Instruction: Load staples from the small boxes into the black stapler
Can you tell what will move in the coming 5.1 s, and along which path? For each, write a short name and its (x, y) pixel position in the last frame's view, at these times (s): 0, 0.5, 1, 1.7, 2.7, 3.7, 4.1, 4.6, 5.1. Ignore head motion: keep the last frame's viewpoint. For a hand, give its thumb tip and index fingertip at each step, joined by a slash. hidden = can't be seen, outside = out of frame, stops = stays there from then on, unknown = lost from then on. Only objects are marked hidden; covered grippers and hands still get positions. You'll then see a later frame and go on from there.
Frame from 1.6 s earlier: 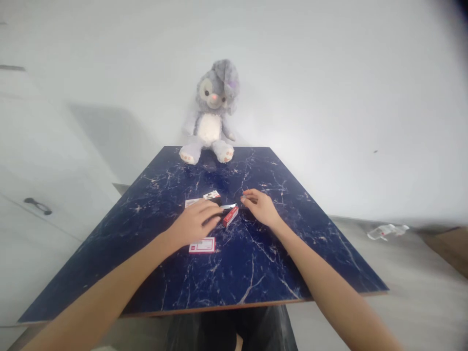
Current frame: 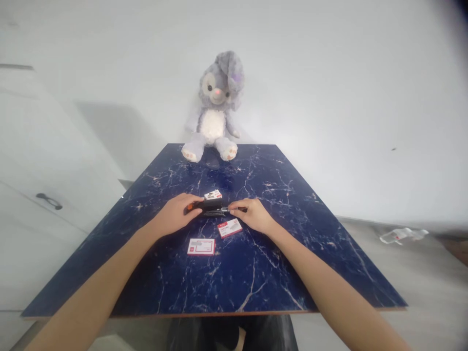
small red and white staple box: (230, 228) (230, 228) (230, 228) (230, 228) (230, 228) (230, 228) (230, 228) (230, 228) (229, 246)
black stapler with orange button: (204, 208) (203, 209) (205, 207) (210, 211) (213, 212) (216, 213) (216, 212) (224, 208) (224, 212)
left hand: (200, 211)/(203, 202) (193, 217)/(196, 205) (196, 219)/(191, 213) (206, 220)/(198, 215) (207, 224)/(199, 221) (210, 225)/(198, 223) (211, 224)/(199, 223) (214, 221)/(206, 229) (207, 210)/(211, 206)
right hand: (233, 211)/(227, 210) (239, 205)/(235, 201) (238, 219)/(246, 220) (238, 222)/(240, 222) (240, 220)/(244, 220) (236, 220)/(239, 220) (235, 221)/(239, 222) (227, 216)/(238, 221) (227, 261)/(232, 239)

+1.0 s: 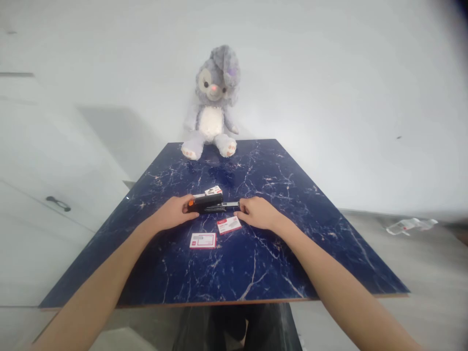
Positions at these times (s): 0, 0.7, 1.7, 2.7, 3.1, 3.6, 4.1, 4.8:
small red and white staple box: (228, 225) (228, 225) (228, 225) (228, 225) (228, 225) (228, 225) (228, 239) (216, 221)
black stapler with orange button: (205, 203) (211, 207) (214, 208) (216, 208) (216, 207) (224, 203) (224, 207) (230, 220)
left hand: (196, 215)/(192, 209) (207, 215)/(199, 211) (208, 220)/(200, 217) (211, 220)/(199, 219) (212, 219)/(200, 218) (214, 216)/(207, 224) (207, 206)/(211, 202) (204, 201)/(209, 216)
right hand: (238, 214)/(246, 214) (238, 217)/(240, 216) (239, 214)/(244, 215) (236, 215)/(240, 215) (235, 215)/(239, 216) (227, 210)/(238, 215) (227, 253)/(232, 232) (214, 231)/(216, 217)

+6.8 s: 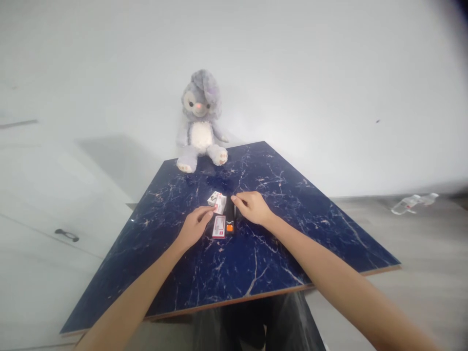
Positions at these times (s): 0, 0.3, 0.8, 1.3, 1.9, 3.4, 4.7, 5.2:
small red and white staple box: (220, 204) (213, 204) (221, 224) stops
small red and white staple box: (219, 226) (219, 226) (219, 226) (217, 236) stops
white printed stapler carton: (214, 198) (214, 198) (214, 198) (214, 198) (214, 198) (214, 198) (216, 204) (217, 209)
left hand: (211, 213)/(216, 210) (208, 211)/(207, 212) (219, 236)/(218, 225) (221, 240)/(222, 210) (223, 237)/(219, 207) (223, 239)/(218, 203) (208, 204)/(218, 202) (210, 213)/(215, 198)
right hand: (234, 197)/(244, 208) (234, 197)/(245, 208) (233, 199)/(244, 209) (233, 198)/(244, 209) (228, 210)/(233, 212) (226, 212)/(234, 219) stops

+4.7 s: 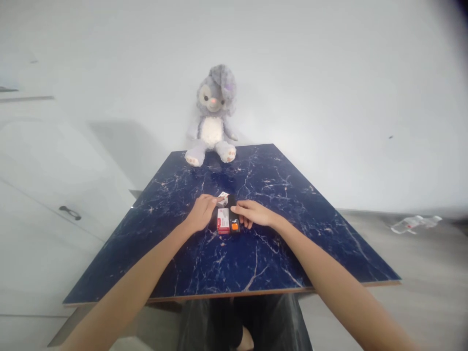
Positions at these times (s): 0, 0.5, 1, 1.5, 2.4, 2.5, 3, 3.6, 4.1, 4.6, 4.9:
small red and white staple box: (223, 218) (223, 218) (224, 220) (226, 218) (271, 188) stops
small red and white staple box: (223, 231) (223, 231) (224, 231) (227, 230) hidden hidden hidden (274, 194) stops
black stapler with orange button: (233, 214) (234, 214) (234, 214) (236, 211) (278, 181) (282, 178) (293, 191) (281, 182) (281, 182) (281, 182) (281, 178)
white printed stapler carton: (222, 199) (223, 205) (223, 205) (225, 204) (268, 179) (271, 177) (269, 178) stops
left hand: (215, 198)/(224, 198) (217, 207)/(222, 194) (222, 237)/(217, 192) (224, 237)/(217, 192) (274, 202)/(266, 173) (275, 200)/(269, 172) (250, 194)/(249, 194) (227, 199)/(233, 200) (228, 197)/(232, 197) (226, 193)/(230, 186) (208, 197)/(215, 191)
right hand: (231, 208)/(240, 216) (232, 208)/(240, 216) (233, 208)/(240, 217) (234, 202)/(240, 213) (281, 173)/(283, 175) (284, 174)/(286, 173) (272, 177)/(269, 168) (230, 200)/(223, 188) (233, 200)/(229, 188) (239, 194)/(234, 182) (284, 173)/(286, 161)

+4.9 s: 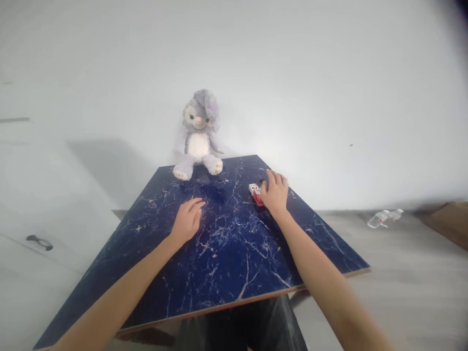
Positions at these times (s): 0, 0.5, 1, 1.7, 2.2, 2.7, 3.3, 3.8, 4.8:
small red and white staple box: (258, 197) (251, 198) (171, 213) hidden hidden (149, 208) stops
small red and white staple box: (260, 204) (253, 205) (170, 222) hidden hidden hidden hidden hidden hidden
black stapler with orange button: (265, 187) (259, 191) (185, 212) (173, 208) (179, 211) (175, 209) stops
white printed stapler carton: (254, 189) (246, 192) (178, 203) (162, 204) stops
left hand: (198, 211)/(205, 204) (193, 212)/(200, 208) (161, 210)/(165, 203) (176, 218)/(180, 205) (177, 219)/(179, 208) (170, 211)/(175, 204) (167, 218)/(167, 207) (171, 219)/(166, 207) (176, 211)/(168, 207)
right hand: (266, 183)/(268, 172) (257, 189)/(259, 196) (179, 205)/(188, 210) (189, 207)/(179, 201) (184, 213)/(180, 208) (184, 210)/(180, 202) (187, 209)/(187, 202) (188, 213)/(190, 207) (188, 212)/(190, 210)

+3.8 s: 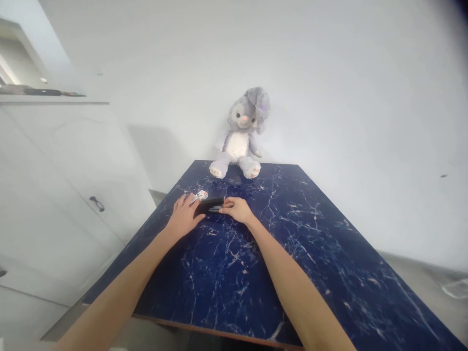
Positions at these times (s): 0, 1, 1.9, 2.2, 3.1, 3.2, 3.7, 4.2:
small red and white staple box: (189, 200) (189, 200) hidden hidden hidden hidden (188, 199) (212, 202)
left hand: (202, 214)/(200, 200) (209, 207)/(202, 201) (215, 207)/(207, 199) (213, 208)/(206, 199) (213, 207)/(208, 197) (212, 207)/(206, 198) (193, 199)/(186, 201) (213, 204)/(208, 191)
right hand: (220, 212)/(222, 206) (220, 211)/(222, 209) (222, 208)/(225, 209) (224, 207)/(225, 207) (240, 200)/(237, 198) (248, 194)/(246, 190) (244, 212)/(243, 206) (239, 210)/(235, 205)

